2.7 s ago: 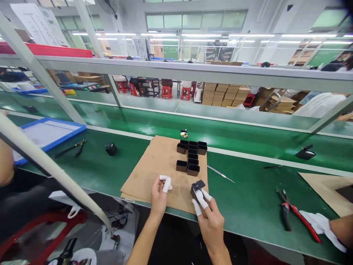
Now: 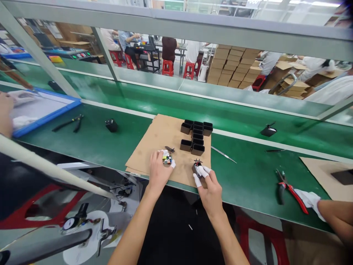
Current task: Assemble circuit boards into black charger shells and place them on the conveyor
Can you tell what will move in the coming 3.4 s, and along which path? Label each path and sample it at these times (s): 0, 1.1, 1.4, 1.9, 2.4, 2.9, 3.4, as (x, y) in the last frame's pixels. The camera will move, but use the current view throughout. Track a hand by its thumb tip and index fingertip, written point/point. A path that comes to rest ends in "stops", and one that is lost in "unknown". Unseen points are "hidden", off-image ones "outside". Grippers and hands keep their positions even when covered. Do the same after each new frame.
black charger shell with board fitted: (197, 169) (202, 170) (198, 170) (197, 170) (210, 171) (210, 169) (205, 169)
right hand: (198, 178)/(198, 168) (204, 177)/(205, 168) (202, 176)/(199, 168) (197, 177)/(195, 172) (216, 170)/(211, 165) (213, 173)/(213, 167) (204, 175)/(212, 166)

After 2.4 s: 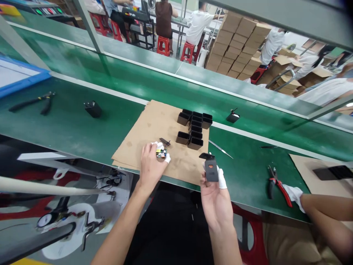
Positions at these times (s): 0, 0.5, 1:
black charger shell with board fitted: (211, 170) (212, 169) (204, 166)
right hand: (219, 170)/(212, 164) (215, 173)/(215, 166) (203, 173)/(213, 164)

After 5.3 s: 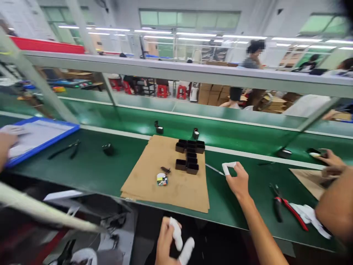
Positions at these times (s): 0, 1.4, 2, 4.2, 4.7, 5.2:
circuit board with black end cap: (162, 178) (160, 182) (190, 207) outside outside (191, 255)
black charger shell: (181, 165) (132, 226) (172, 218) hidden hidden (188, 260)
left hand: (187, 238)/(181, 242) (144, 231)/(132, 218) (183, 236)/(171, 207) unknown
right hand: (225, 168)/(225, 168) (158, 188)/(158, 178) (190, 220)/(192, 193) outside/(196, 254) outside/(193, 254) outside/(195, 235)

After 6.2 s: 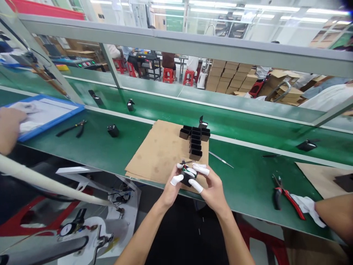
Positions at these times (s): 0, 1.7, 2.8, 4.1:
circuit board with black end cap: (189, 172) (198, 167) (195, 169) (196, 169)
black charger shell: (188, 177) (197, 169) (194, 172) (194, 171)
left hand: (183, 174)/(186, 166) (178, 166)/(175, 161) (180, 167)/(179, 167) (181, 167)/(180, 167)
right hand: (193, 180)/(193, 170) (199, 176)/(197, 169) (193, 179)/(195, 167) (193, 178)/(198, 166)

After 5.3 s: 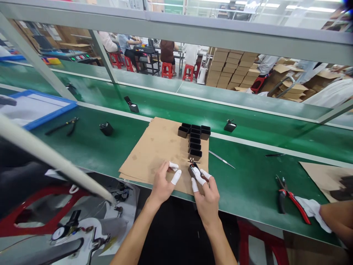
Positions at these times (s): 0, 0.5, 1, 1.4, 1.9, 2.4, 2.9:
circuit board with black end cap: (195, 170) (194, 168) (194, 171) (197, 176) (196, 176) (203, 179) (197, 179)
black charger shell: (194, 172) (193, 171) (192, 173) (195, 179) (195, 179) (201, 182) (196, 182)
right hand: (196, 182)/(195, 172) (194, 179)/(193, 166) (195, 181)/(193, 171) (199, 186)/(196, 177) (199, 190)/(196, 181) stops

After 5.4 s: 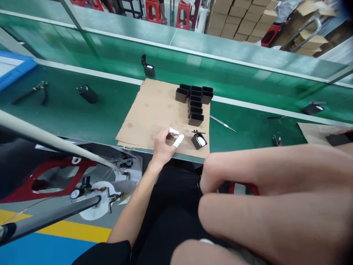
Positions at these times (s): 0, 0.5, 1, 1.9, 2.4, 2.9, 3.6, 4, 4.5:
circuit board with black end cap: (200, 139) (200, 139) (200, 139) (199, 137) (203, 134) (199, 137) (199, 137) (199, 137) (223, 132)
black charger shell: (199, 141) (199, 141) (199, 141) (197, 140) (201, 137) (197, 140) (198, 140) (198, 140) (223, 144)

